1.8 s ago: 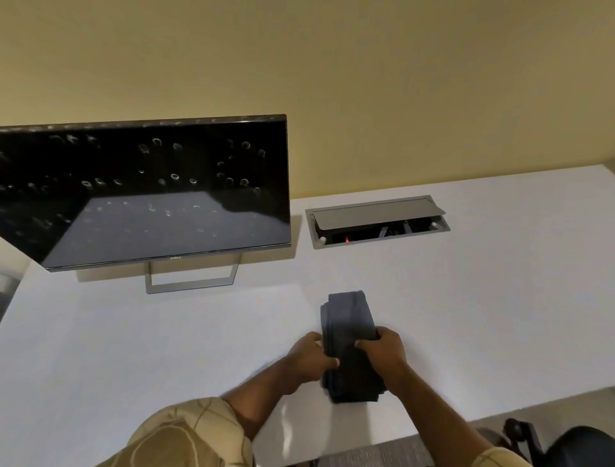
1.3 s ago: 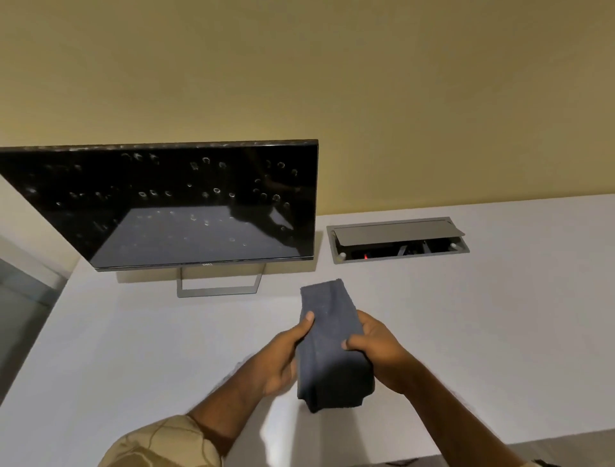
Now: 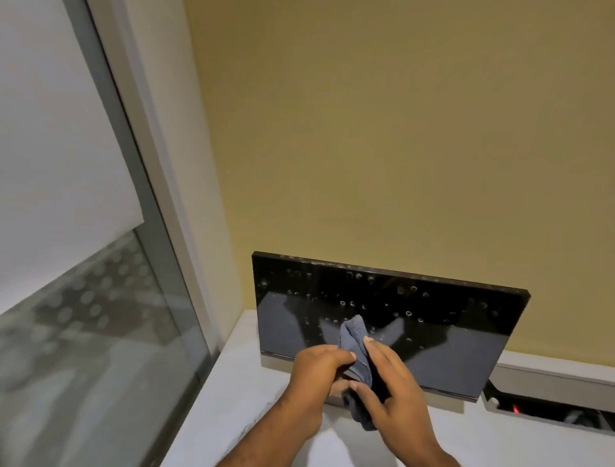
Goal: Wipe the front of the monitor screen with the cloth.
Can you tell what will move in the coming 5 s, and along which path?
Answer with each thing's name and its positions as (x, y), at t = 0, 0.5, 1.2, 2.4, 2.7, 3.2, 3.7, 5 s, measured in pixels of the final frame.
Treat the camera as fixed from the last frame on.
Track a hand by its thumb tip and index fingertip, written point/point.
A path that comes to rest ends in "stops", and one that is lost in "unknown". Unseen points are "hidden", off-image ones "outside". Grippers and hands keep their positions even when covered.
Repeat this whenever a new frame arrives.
blue-gray cleaning cloth: (360, 368) (319, 330) (286, 318) (277, 322) (263, 288) (289, 314) (288, 302) (285, 315)
left hand: (352, 359)/(362, 361) (251, 289)/(254, 271) (229, 275)/(255, 249) (229, 273)/(256, 249) (232, 270)/(255, 246) (232, 271)/(254, 247) (232, 273)/(254, 248) (256, 267)/(266, 246)
right hand: (352, 380)/(362, 335) (323, 338)/(332, 297) (286, 332)/(271, 301) (270, 337)/(256, 308) (268, 289)/(259, 260) (292, 314)/(290, 282) (297, 302)/(289, 271) (291, 315)/(285, 290)

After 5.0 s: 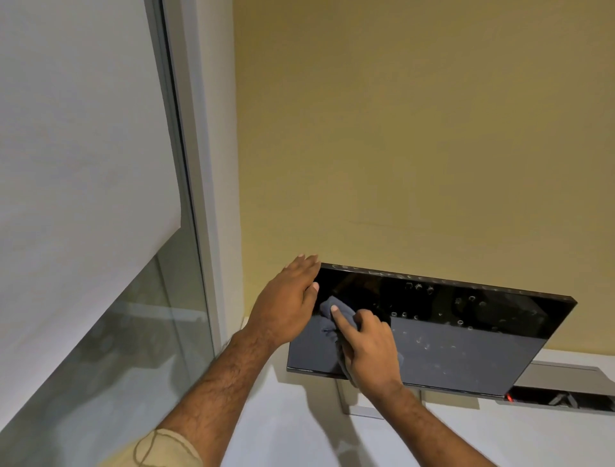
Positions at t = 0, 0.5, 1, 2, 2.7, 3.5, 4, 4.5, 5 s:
blue-gray cleaning cloth: (344, 333) (345, 376) (322, 367) (367, 401) (360, 338) (361, 313) (363, 299) (384, 298) (376, 299)
right hand: (344, 331)/(336, 303) (334, 402)/(314, 368) (317, 392)/(297, 354) (356, 444)/(344, 402) (372, 334)/(365, 304) (357, 318)/(351, 288) (375, 300)/(366, 266) (367, 294)/(357, 268) (369, 290)/(350, 257)

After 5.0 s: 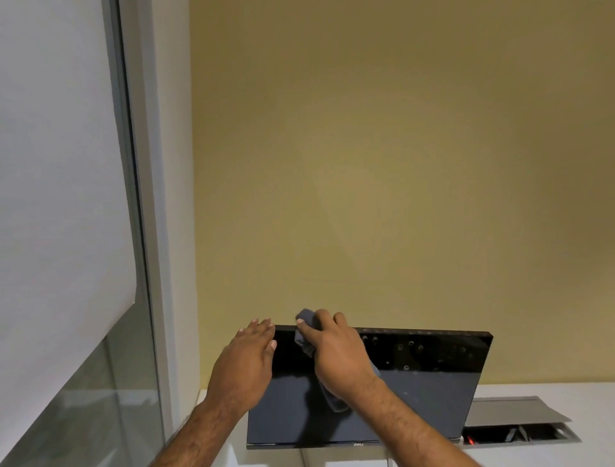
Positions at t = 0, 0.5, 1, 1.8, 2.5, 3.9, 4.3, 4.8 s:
blue-gray cleaning cloth: (327, 354) (371, 358) (403, 361) (444, 369) (435, 363) (508, 370) (470, 361) (503, 377)
left hand: (270, 335)/(272, 315) (285, 329)/(283, 331) (333, 333)/(318, 317) (328, 335)/(317, 314) (336, 340)/(319, 312) (324, 339)/(315, 315) stops
right hand: (320, 347)/(301, 316) (362, 347)/(345, 320) (391, 342)/(375, 323) (421, 345)/(412, 336) (410, 329)/(405, 325) (499, 354)/(474, 327) (469, 357)/(444, 325) (519, 377)/(525, 339)

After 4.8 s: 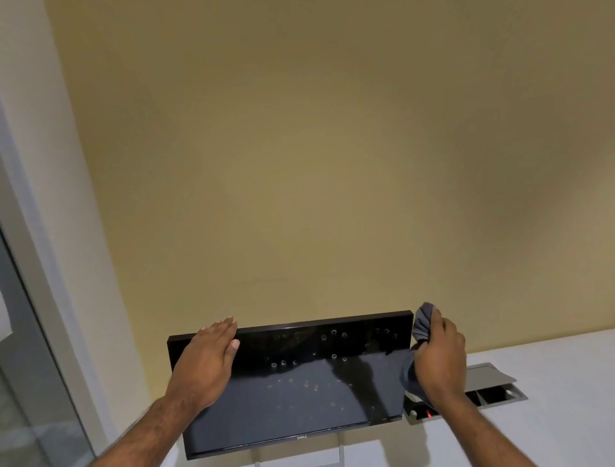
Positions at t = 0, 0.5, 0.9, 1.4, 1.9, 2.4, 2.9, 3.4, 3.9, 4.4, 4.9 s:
blue-gray cleaning cloth: (419, 350) (315, 364) (308, 385) (277, 384) (255, 362) (275, 352) (296, 400) (255, 417) (246, 392) (279, 410) (311, 449)
left hand: (234, 338)/(233, 316) (216, 347)/(221, 324) (213, 341)/(220, 320) stops
right hand: (432, 347)/(437, 310) (320, 370)/(312, 334) (303, 411)/(277, 375) (269, 407)/(243, 379) (248, 366)/(228, 342) (280, 353)/(271, 323) (290, 416)/(267, 386) (242, 437)/(219, 410) (234, 403)/(217, 376) (274, 428)/(250, 395) outside/(280, 451)

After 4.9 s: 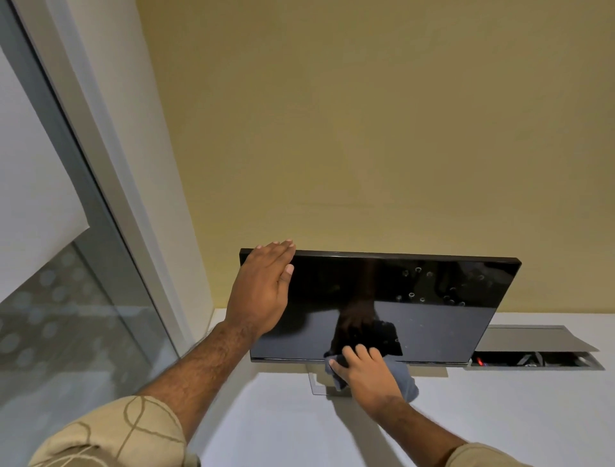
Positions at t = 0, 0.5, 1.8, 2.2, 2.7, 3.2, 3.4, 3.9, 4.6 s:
blue-gray cleaning cloth: (371, 376) (376, 341) (354, 299) (434, 306) (434, 296) (425, 302) (431, 330) (421, 307) (389, 327)
left hand: (288, 263)/(292, 247) (290, 264)/(293, 246) (290, 263)/(295, 247) (291, 263)/(296, 247) (291, 263)/(296, 247) (307, 263)/(299, 247) (336, 262)/(325, 247) (376, 265)/(365, 248) (370, 263)/(365, 249)
right hand: (365, 403)/(339, 371) (376, 362)/(349, 323) (362, 298)/(362, 275) (454, 293)/(463, 274) (438, 297)/(441, 261) (427, 309)/(428, 281) (412, 353)/(398, 317) (419, 313)/(413, 286) (379, 339)/(362, 306)

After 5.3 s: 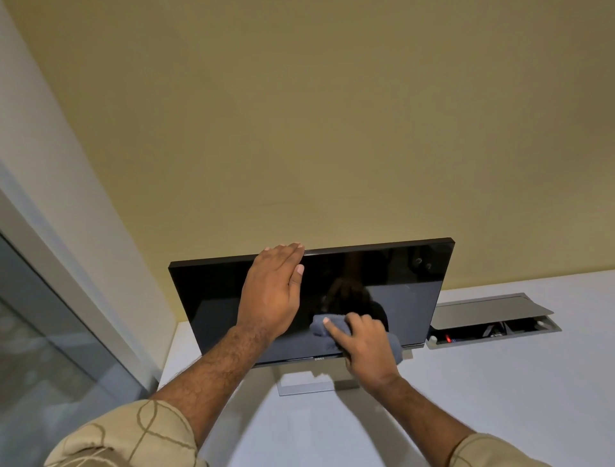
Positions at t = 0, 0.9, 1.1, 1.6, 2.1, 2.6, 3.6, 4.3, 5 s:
blue-gray cleaning cloth: (354, 337) (379, 365) (371, 373) (408, 383) (409, 385) (409, 387) (443, 381) (427, 345) (411, 316)
left hand: (298, 264)/(299, 247) (299, 263)/(301, 248) (300, 264)/(301, 247) (300, 264)/(302, 248) (299, 265)/(304, 250) (299, 265)/(304, 250) (303, 263)/(305, 248) (311, 257)/(307, 245) (330, 259)/(332, 244)
right hand: (348, 353)/(329, 319) (369, 384)/(353, 363) (358, 392)/(342, 358) (380, 372)/(377, 365) (386, 382)/(376, 346) (388, 380)/(377, 345) (426, 370)/(414, 341) (447, 352)/(431, 330) (419, 316)/(414, 287)

